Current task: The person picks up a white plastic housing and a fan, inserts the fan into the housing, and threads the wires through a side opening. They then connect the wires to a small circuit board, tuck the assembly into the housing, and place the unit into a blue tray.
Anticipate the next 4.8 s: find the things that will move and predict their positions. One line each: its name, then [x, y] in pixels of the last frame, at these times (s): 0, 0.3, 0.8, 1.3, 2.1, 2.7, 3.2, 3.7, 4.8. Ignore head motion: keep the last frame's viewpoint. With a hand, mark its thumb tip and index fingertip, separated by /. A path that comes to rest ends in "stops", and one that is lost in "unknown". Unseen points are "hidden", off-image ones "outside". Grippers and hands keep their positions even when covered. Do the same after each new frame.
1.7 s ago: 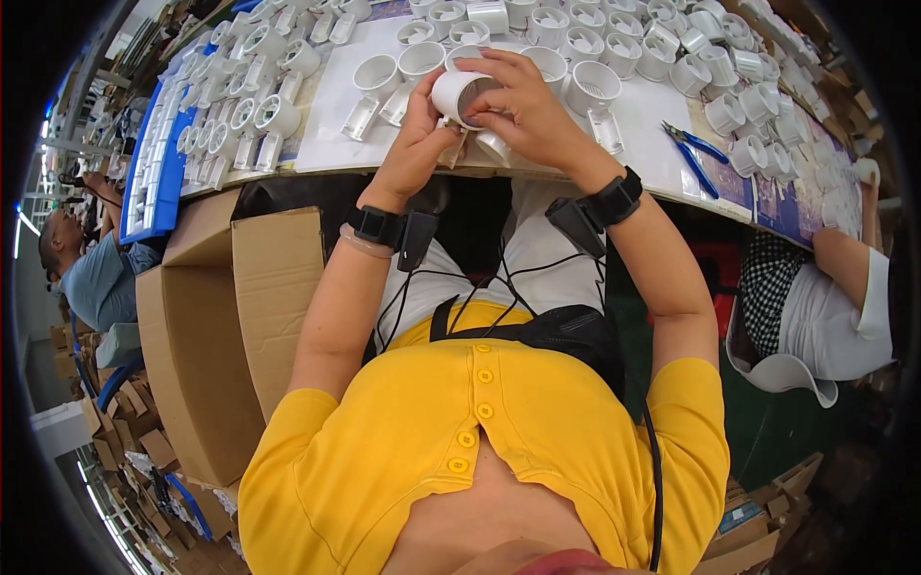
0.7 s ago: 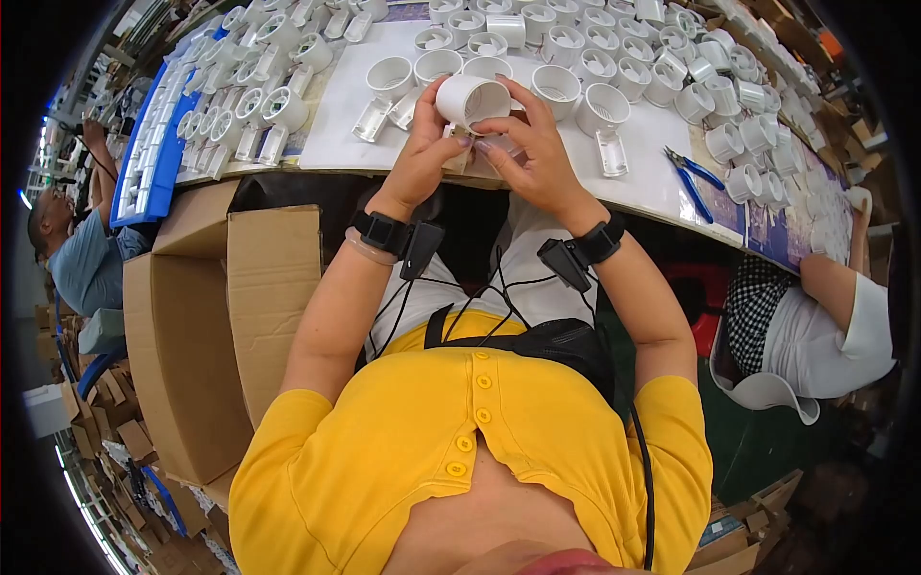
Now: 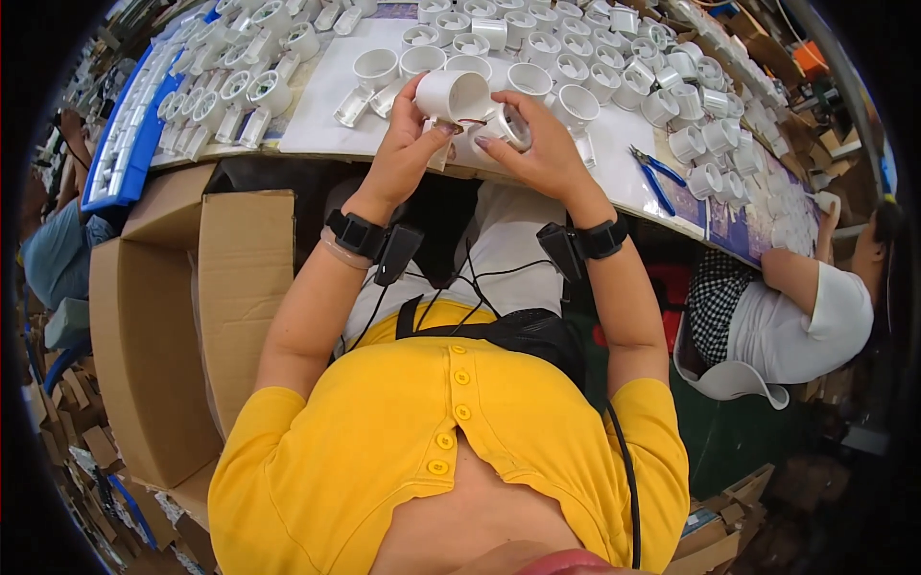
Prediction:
white plastic fan housing with handle: [450, 99] [469, 120] [496, 130] [505, 133] [559, 150] [502, 141] [495, 143] [502, 150] [477, 168]
round white fan insert with wires: [505, 128] [521, 145] [525, 131] [524, 131] [573, 136] [515, 123] [506, 132] [520, 137] [483, 129]
left hand: [450, 125]/[433, 75] [467, 144]/[453, 100] [486, 147]/[486, 111] [493, 158]/[488, 148] [544, 165]/[539, 157] [488, 155]/[483, 147] [485, 162]/[476, 153] [475, 160]/[474, 146] [458, 123]/[475, 104]
right hand: [489, 143]/[493, 100] [516, 160]/[504, 111] [523, 150]/[509, 101] [525, 148]/[511, 100] [567, 150]/[558, 106] [516, 139]/[496, 96] [509, 156]/[483, 104] [519, 174]/[492, 116] [493, 141]/[474, 114]

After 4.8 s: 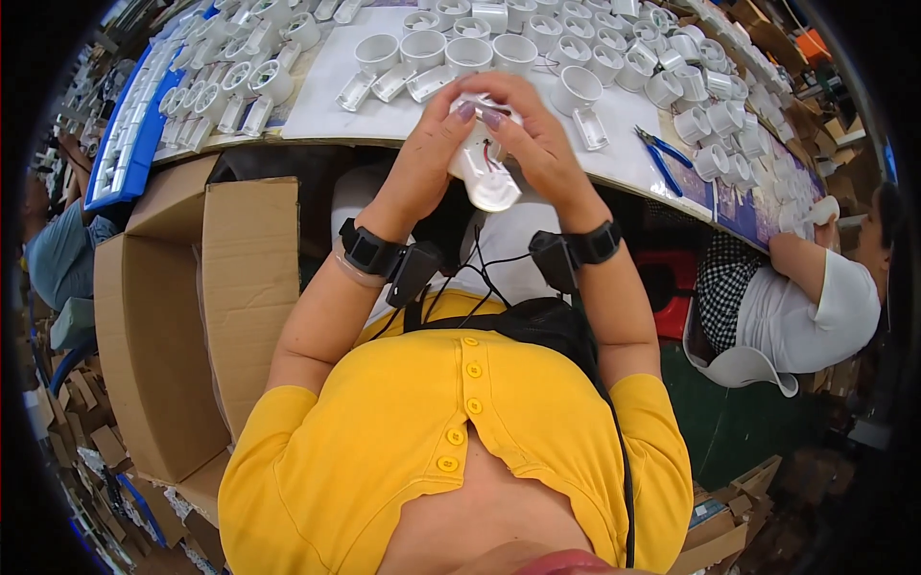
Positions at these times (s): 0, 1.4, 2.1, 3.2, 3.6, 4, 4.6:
white plastic fan housing with handle: [482, 148] [426, 126] [436, 146] [436, 159] [435, 161] [439, 169] [445, 161]
round white fan insert with wires: [486, 109] [429, 99] hidden hidden hidden hidden hidden
left hand: [461, 104]/[478, 86] [425, 104]/[423, 81] [462, 182]/[432, 101] [449, 182]/[451, 136] [453, 193]/[435, 120] [464, 194]/[444, 126] [481, 205]/[438, 108]
right hand: [497, 120]/[477, 94] [470, 142]/[479, 140] [477, 132]/[474, 138] [468, 156]/[477, 153] [465, 132]/[458, 143] [465, 140]/[454, 147] [472, 135]/[453, 131]

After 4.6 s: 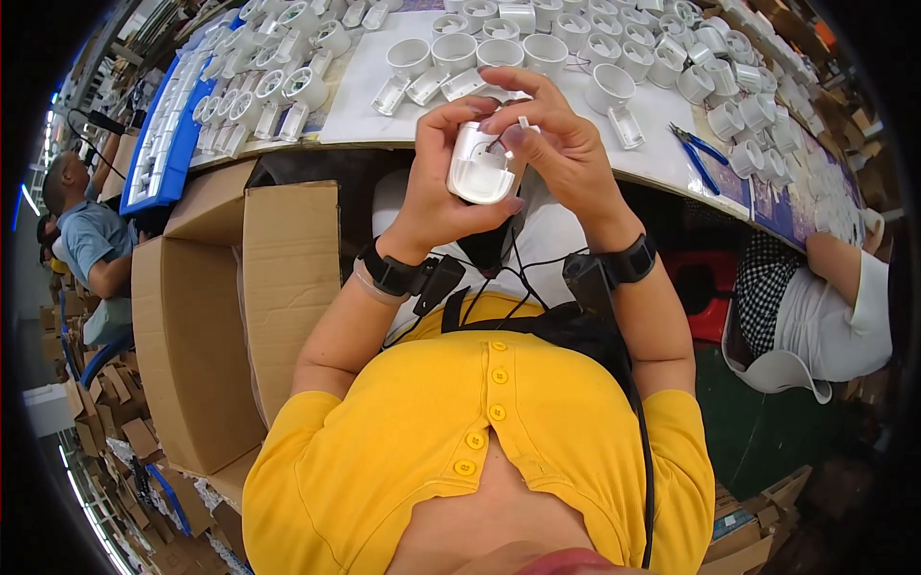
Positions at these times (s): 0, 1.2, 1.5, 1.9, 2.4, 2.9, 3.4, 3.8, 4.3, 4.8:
white plastic fan housing with handle: [482, 162] [516, 165] [515, 165] [514, 164] [510, 159] [501, 147] [499, 159] [479, 154] [495, 162] [473, 118]
left hand: [520, 205]/[472, 110] [551, 198]/[497, 109] [553, 195]/[506, 109] [550, 192]/[506, 109] [538, 184]/[506, 114] [533, 170]/[492, 108] [541, 181]/[494, 122] [516, 179]/[483, 117] [530, 184]/[493, 120] [517, 141]/[458, 79]
right hand: [507, 136]/[488, 132] [510, 113]/[490, 120] [508, 118]/[492, 121] [507, 117]/[492, 121] [505, 115]/[486, 119] [525, 110]/[505, 110] [514, 106]/[497, 110] [520, 120]/[507, 111] [504, 119]/[501, 114] [518, 93]/[489, 77]

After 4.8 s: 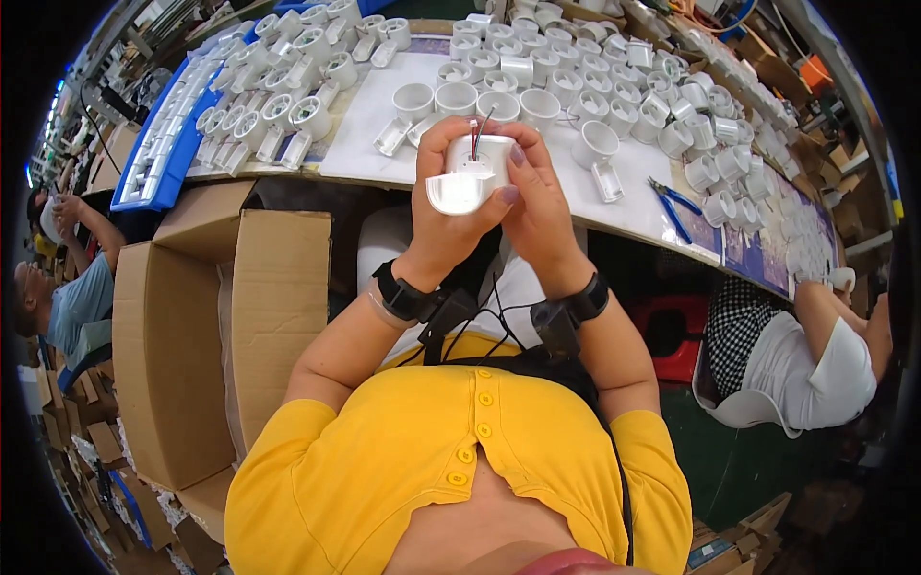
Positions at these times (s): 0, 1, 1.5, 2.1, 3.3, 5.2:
white plastic fan housing with handle: [475, 168] [488, 160] [493, 154] [487, 158] [497, 145] [491, 150]
left hand: [512, 193]/[465, 130] [496, 143]/[487, 112] [456, 128]/[476, 103] [480, 143]/[471, 110] [457, 127]/[473, 108] [485, 207]/[470, 147]
right hand: [517, 149]/[493, 131] [509, 159]/[512, 119] [497, 203]/[525, 114] [496, 163]/[505, 110] [519, 143]/[519, 101] [488, 168]/[480, 114]

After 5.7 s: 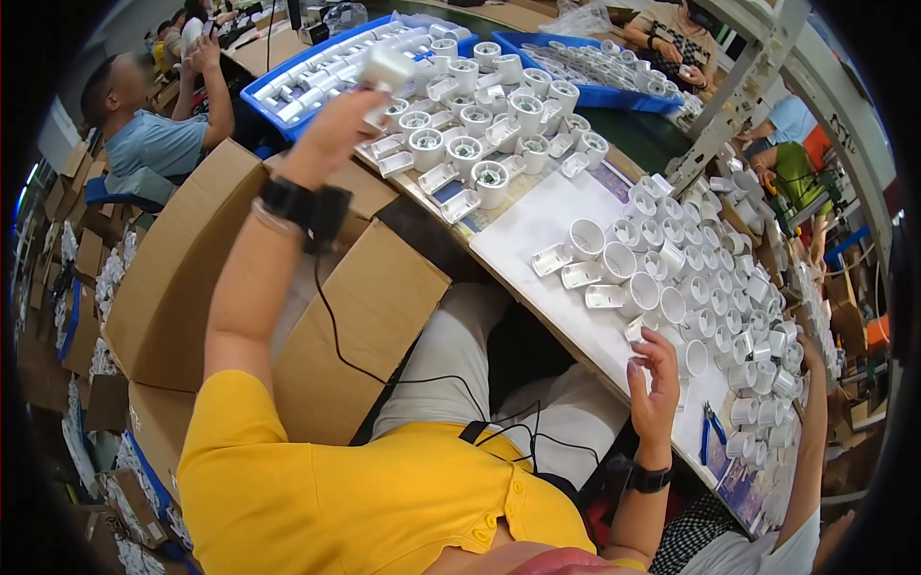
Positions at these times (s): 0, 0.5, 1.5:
white plastic fan housing with handle: [386, 70] [386, 79] [419, 86]
round white fan insert with wires: [485, 154] [386, 70] [420, 76]
left hand: [387, 95]/[396, 96] [381, 100]/[377, 91] [407, 100]/[403, 82]
right hand: [634, 366]/[642, 347] [636, 380]/[633, 374] [623, 380]/[621, 373]

